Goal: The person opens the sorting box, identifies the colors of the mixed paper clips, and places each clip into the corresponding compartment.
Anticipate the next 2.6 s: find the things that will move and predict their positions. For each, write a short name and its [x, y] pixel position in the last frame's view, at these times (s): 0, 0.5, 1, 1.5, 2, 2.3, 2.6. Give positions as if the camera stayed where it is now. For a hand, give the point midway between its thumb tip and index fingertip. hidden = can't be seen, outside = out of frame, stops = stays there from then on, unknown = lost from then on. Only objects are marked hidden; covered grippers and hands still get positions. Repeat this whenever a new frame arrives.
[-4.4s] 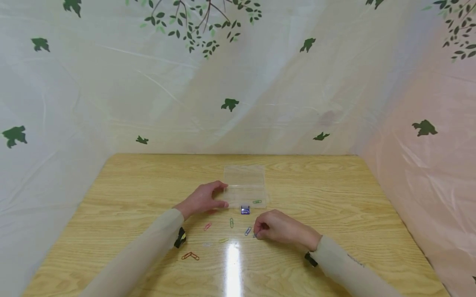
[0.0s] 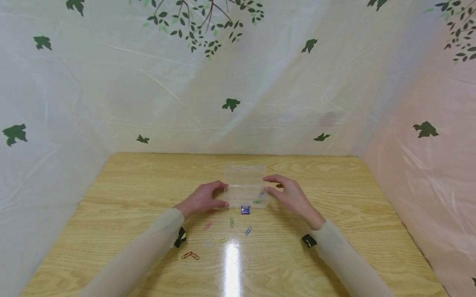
right hand: [265, 184] [264, 190] [259, 202] [253, 213] [249, 218] [247, 221] [245, 223]

